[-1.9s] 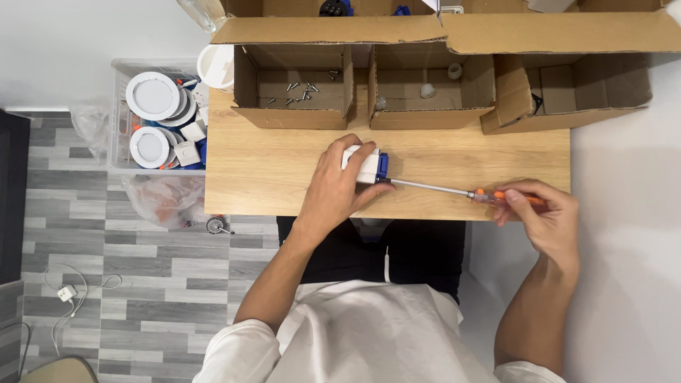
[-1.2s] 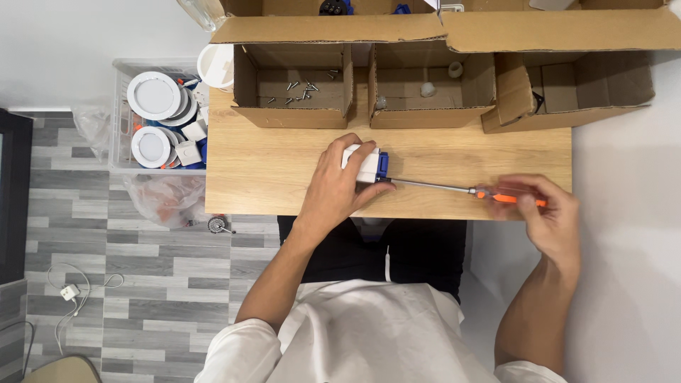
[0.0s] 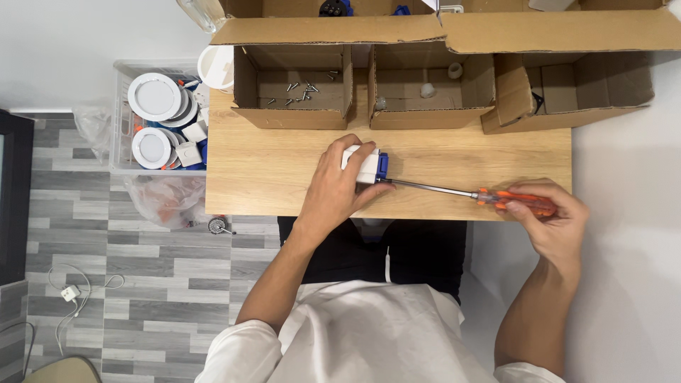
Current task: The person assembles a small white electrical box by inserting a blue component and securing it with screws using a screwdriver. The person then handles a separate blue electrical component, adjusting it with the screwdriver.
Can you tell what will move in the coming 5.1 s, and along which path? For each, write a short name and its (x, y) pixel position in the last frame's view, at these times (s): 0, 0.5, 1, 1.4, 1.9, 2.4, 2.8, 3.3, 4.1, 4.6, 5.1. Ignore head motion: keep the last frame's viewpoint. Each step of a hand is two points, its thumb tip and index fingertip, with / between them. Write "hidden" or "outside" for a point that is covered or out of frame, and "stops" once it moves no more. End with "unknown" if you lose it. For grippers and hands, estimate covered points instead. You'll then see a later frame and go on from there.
orange-handled screwdriver: (478, 196) (477, 194) (479, 192) (476, 196) (480, 191) (478, 193) (476, 196) (485, 197) (482, 201) (490, 202) (492, 194)
small silver screw: hidden hidden hidden hidden hidden hidden (382, 179) (385, 178) (385, 184) (325, 79) hidden
left hand: (393, 186)/(372, 144) (394, 186)/(372, 144) (393, 185)/(371, 144) (393, 185)/(372, 144) (392, 185)/(371, 144) (392, 185)/(371, 144) (392, 185)/(371, 144) (393, 186)/(371, 144) (379, 179)/(381, 181) (316, 82)/(323, 83) (385, 197)/(376, 141)
right hand: (506, 203)/(513, 192) (525, 192)/(510, 187) (514, 201)/(519, 190) (520, 193)/(503, 192) (506, 209)/(525, 186) (514, 204)/(517, 196) (515, 202)/(508, 189) (516, 208)/(521, 199) (518, 215)/(518, 206) (523, 217)/(525, 207) (524, 216)/(532, 207)

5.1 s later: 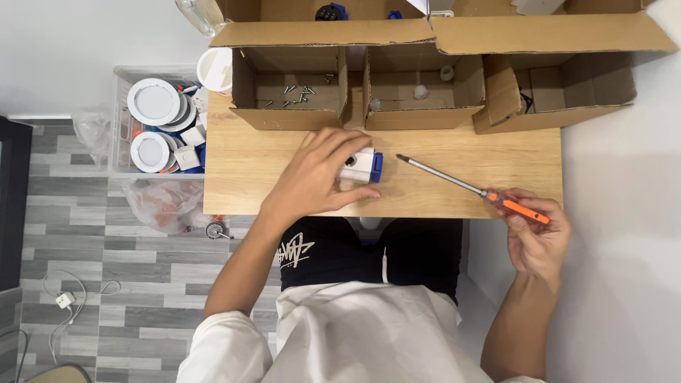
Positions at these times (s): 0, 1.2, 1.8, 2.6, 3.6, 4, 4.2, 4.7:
orange-handled screwdriver: (484, 194) (473, 198) (468, 199) (468, 187) (466, 181) (466, 179) (465, 183) (467, 178)
left hand: (379, 196)/(370, 142) (386, 190)/(382, 163) (390, 192)/(381, 164) (391, 184)/(380, 159) (388, 181)/(377, 151) stops
right hand: (515, 216)/(523, 206) (514, 207)/(518, 202) (510, 197)/(496, 207) (506, 196)/(501, 182) (499, 182)/(495, 179) (491, 198)/(505, 172) (502, 174)/(494, 186) (497, 190)/(505, 171)

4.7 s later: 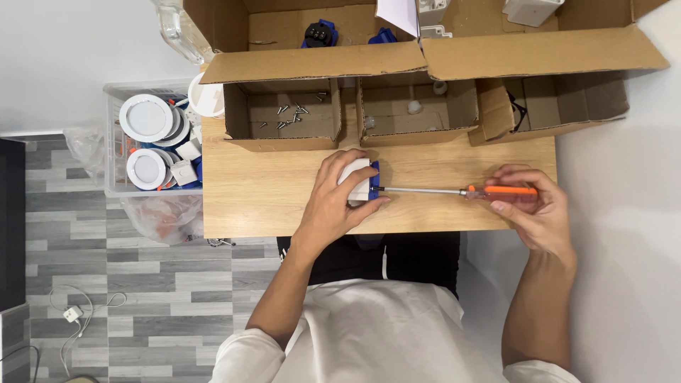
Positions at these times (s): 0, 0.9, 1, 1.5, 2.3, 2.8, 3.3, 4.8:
orange-handled screwdriver: (465, 191) (465, 192) (465, 194) (468, 192) (466, 193) (469, 193) (468, 196) (441, 196)
small silver screw: hidden hidden hidden (375, 189) (375, 189) (375, 190) (375, 192) (347, 169)
left hand: (389, 199)/(374, 172) (390, 198)/(375, 171) (388, 197)/(374, 171) (389, 197)/(375, 171) (390, 197)/(374, 171) (390, 197)/(374, 171) (389, 197)/(373, 171) (341, 179)/(337, 152)
right hand: (495, 203)/(502, 184) (504, 199)/(495, 182) (503, 187)/(495, 190) (491, 208)/(504, 183) (502, 192)/(494, 182) (495, 208)/(512, 185) (497, 209)/(508, 198) (471, 211)/(481, 203)

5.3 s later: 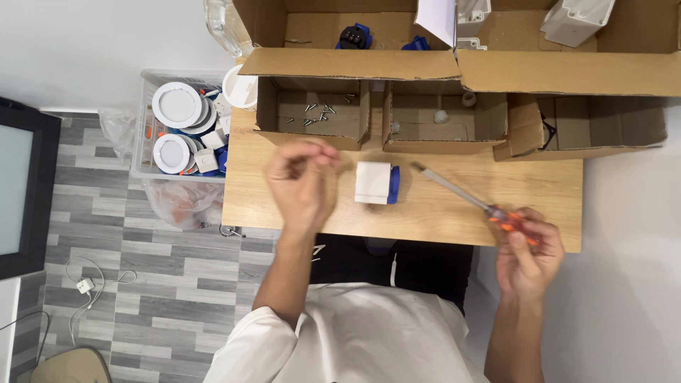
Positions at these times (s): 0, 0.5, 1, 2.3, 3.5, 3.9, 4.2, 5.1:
orange-handled screwdriver: (488, 210) (511, 212) (507, 214) (490, 223) (484, 223) stops
small silver screw: (358, 154) (349, 136) (340, 117) stops
left hand: (335, 154)/(327, 152) (332, 131)/(347, 121) (397, 211)/(392, 168) (397, 206)/(402, 193) stops
right hand: (513, 233)/(524, 226) (539, 235)/(547, 229) (559, 240)/(553, 225) (541, 226)/(534, 225) (520, 220)/(503, 220) (516, 236)/(524, 225) (533, 216)/(511, 219) (522, 218)/(513, 219)

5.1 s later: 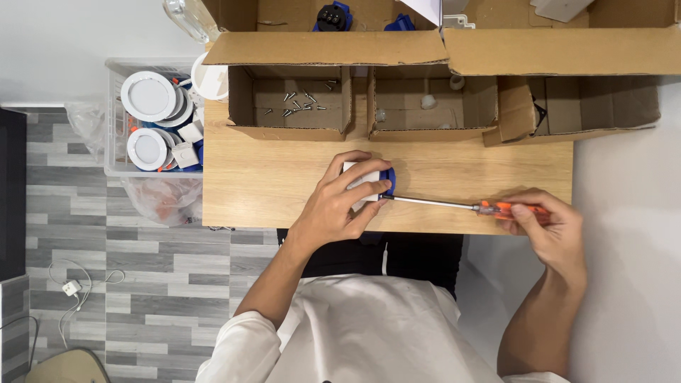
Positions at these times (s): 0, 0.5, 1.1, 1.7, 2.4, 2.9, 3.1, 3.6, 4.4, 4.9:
right hand: (515, 204)/(506, 206) (509, 215)/(517, 197) (503, 216)/(516, 206) (517, 210)/(519, 202) (521, 209)/(518, 201) (531, 215)/(514, 198) (519, 212)/(511, 205) (518, 224)/(519, 199) (531, 201)/(515, 202) (528, 221)/(537, 211)

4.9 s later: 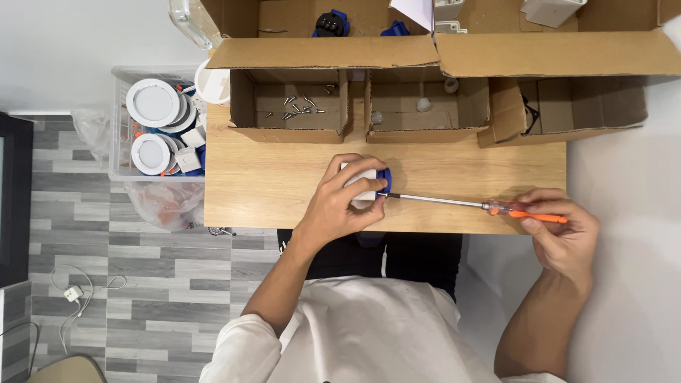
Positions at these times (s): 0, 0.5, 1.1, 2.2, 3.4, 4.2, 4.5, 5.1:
orange-handled screwdriver: (485, 206) (491, 204) (499, 196) (495, 197) (476, 203) stops
small silver screw: (383, 195) (386, 180) (330, 107) (307, 87) stops
left hand: (384, 193)/(383, 186) (389, 199)/(383, 168) (336, 114)/(326, 114) (397, 204)/(387, 165) (391, 195)/(391, 180) stops
right hand: (524, 220)/(532, 211) (530, 220)/(539, 216) (539, 216)/(547, 210) (549, 209)/(548, 202) (522, 191)/(510, 208) (503, 218)/(512, 200) (509, 209)/(505, 207) (515, 206)/(504, 203)

